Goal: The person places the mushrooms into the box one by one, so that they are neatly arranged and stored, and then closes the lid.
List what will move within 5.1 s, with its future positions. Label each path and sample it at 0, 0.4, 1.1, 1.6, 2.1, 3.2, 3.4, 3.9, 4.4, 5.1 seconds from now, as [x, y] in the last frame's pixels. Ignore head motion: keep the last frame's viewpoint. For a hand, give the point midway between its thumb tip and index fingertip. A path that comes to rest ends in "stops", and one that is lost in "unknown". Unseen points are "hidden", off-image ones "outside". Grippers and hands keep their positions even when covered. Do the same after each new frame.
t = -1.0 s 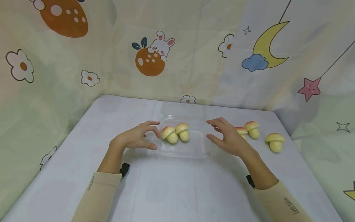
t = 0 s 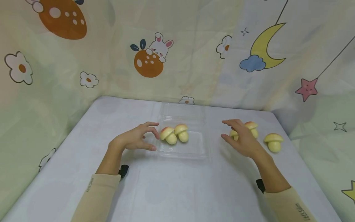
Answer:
yellow toy mushroom with red-tipped cap: [235, 134] [235, 134] [235, 134] [235, 134] [235, 134] [239, 138] [238, 138] [238, 140] [237, 139] [231, 135]
right hand: [225, 130] [230, 130] [235, 132] [238, 133] [239, 133] [239, 136] [238, 136] [237, 138] [237, 136] [230, 132]

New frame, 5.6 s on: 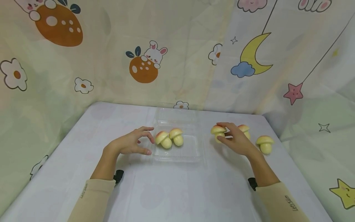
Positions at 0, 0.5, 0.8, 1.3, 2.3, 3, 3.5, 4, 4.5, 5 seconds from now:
yellow toy mushroom with red-tipped cap: [219, 133] [215, 130] [211, 129] [206, 129] [195, 133] [192, 135] [190, 137] [189, 140] [188, 139] [187, 138]
right hand: [219, 131] [216, 130] [213, 128] [206, 128] [196, 132] [191, 135] [189, 136] stops

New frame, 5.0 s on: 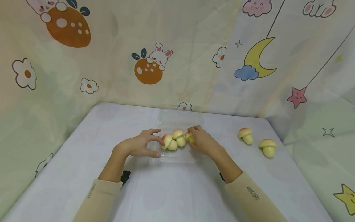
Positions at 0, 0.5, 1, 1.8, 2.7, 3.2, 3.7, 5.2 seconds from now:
right hand: [190, 138] [194, 137] [194, 135] [202, 134] [241, 135] [257, 137] [261, 139] [266, 146]

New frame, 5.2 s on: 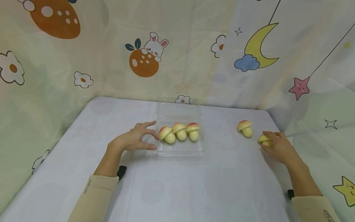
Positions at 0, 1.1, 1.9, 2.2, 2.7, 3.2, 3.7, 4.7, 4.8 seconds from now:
larger yellow toy mushroom: [266, 141] [260, 141] [252, 139] [247, 138] [241, 137] [232, 135] [225, 134] [212, 131] [210, 131]
right hand: [265, 140] [261, 137] [254, 137] [250, 137] [242, 136] [234, 134] [227, 133] [215, 130] [213, 131]

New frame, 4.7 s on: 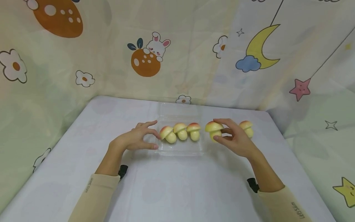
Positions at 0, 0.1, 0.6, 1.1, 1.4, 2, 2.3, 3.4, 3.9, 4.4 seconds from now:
larger yellow toy mushroom: [214, 131] [213, 130] [208, 131] [202, 132] [199, 132] [190, 134] [186, 136] [181, 142] stops
right hand: [216, 131] [214, 131] [209, 131] [203, 132] [201, 132] [191, 134] [187, 136] [180, 142] stops

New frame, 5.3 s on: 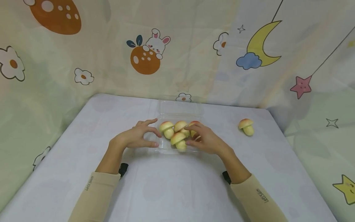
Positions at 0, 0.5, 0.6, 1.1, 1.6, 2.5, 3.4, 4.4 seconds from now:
right hand: [187, 137] [196, 134] [197, 133] [203, 131] [210, 128] [222, 129] [232, 127] [239, 128]

